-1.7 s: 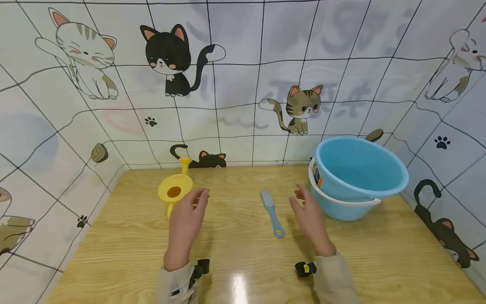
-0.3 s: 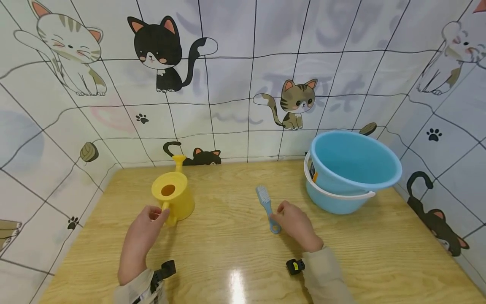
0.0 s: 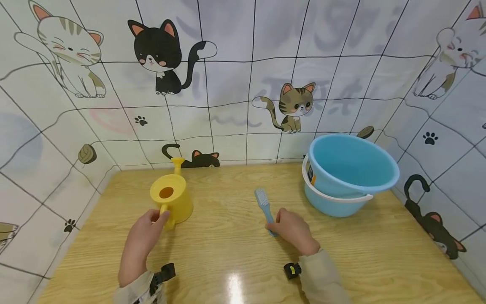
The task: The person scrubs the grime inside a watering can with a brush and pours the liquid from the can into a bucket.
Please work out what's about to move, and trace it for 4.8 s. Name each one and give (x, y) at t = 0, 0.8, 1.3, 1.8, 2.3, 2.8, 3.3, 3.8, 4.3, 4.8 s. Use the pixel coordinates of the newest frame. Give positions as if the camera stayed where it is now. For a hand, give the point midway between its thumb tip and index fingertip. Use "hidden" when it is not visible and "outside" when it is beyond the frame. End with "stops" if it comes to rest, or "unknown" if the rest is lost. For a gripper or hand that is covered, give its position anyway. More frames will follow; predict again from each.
yellow watering can: (172, 199) (173, 202) (173, 202) (177, 198) (188, 196) (202, 197) (210, 195) (214, 193) stops
blue scrub brush: (267, 211) (270, 208) (268, 202) (275, 196) (280, 194) (279, 193) (281, 192) (278, 188) (275, 180) (271, 179)
left hand: (169, 215) (178, 216) (180, 220) (185, 213) (200, 211) (213, 217) (221, 220) (226, 219) stops
right hand: (275, 225) (280, 226) (279, 216) (287, 200) (293, 191) (290, 194) (292, 190) stops

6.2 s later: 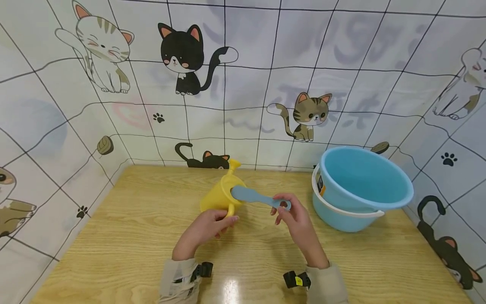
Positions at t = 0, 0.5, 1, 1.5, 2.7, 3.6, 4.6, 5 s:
blue scrub brush: (260, 198) (260, 196) (260, 198) (257, 200) (253, 206) (244, 209) (238, 213) (236, 212)
left hand: (236, 224) (237, 229) (238, 233) (240, 229) (243, 233) stops
right hand: (280, 203) (285, 194) (286, 195) (278, 197) (267, 209) (249, 218) (244, 225) (239, 225)

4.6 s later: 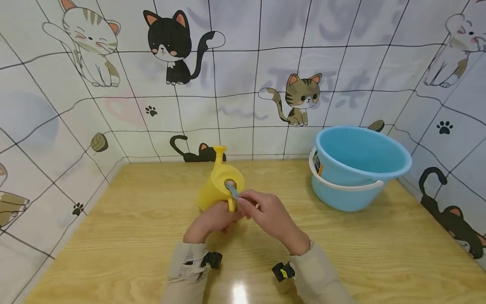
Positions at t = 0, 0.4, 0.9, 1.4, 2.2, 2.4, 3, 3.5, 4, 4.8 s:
blue scrub brush: (235, 193) (233, 192) (231, 193) (234, 189) (234, 193) (233, 193) (238, 188) (243, 187) stops
right hand: (241, 205) (237, 205) (237, 209) (243, 200) (242, 205) (243, 206) (255, 195) (258, 190) (259, 188) (262, 194)

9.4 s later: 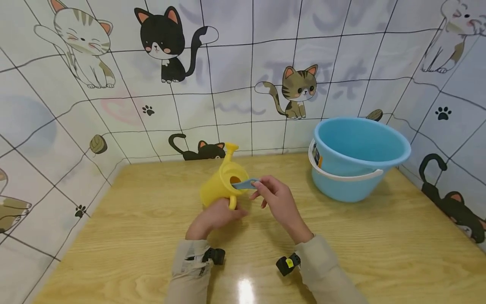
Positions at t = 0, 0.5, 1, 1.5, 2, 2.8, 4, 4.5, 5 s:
blue scrub brush: (245, 185) (241, 182) (246, 186) (244, 189) (240, 190) (238, 190) (235, 189) (239, 190) (237, 187)
left hand: (246, 215) (240, 214) (242, 215) (240, 216) (239, 214) (239, 213) stops
right hand: (258, 184) (258, 187) (263, 188) (258, 194) (251, 197) (247, 200) (243, 199) (248, 194) (250, 195)

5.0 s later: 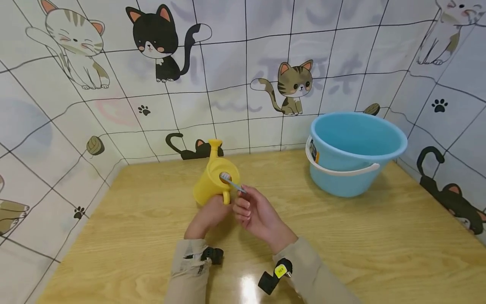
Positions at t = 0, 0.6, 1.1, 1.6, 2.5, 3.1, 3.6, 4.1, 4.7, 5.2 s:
right hand: (247, 192) (247, 191) (248, 189) (246, 190) (257, 181) (252, 183) (252, 180) (245, 188) (244, 188) (246, 181)

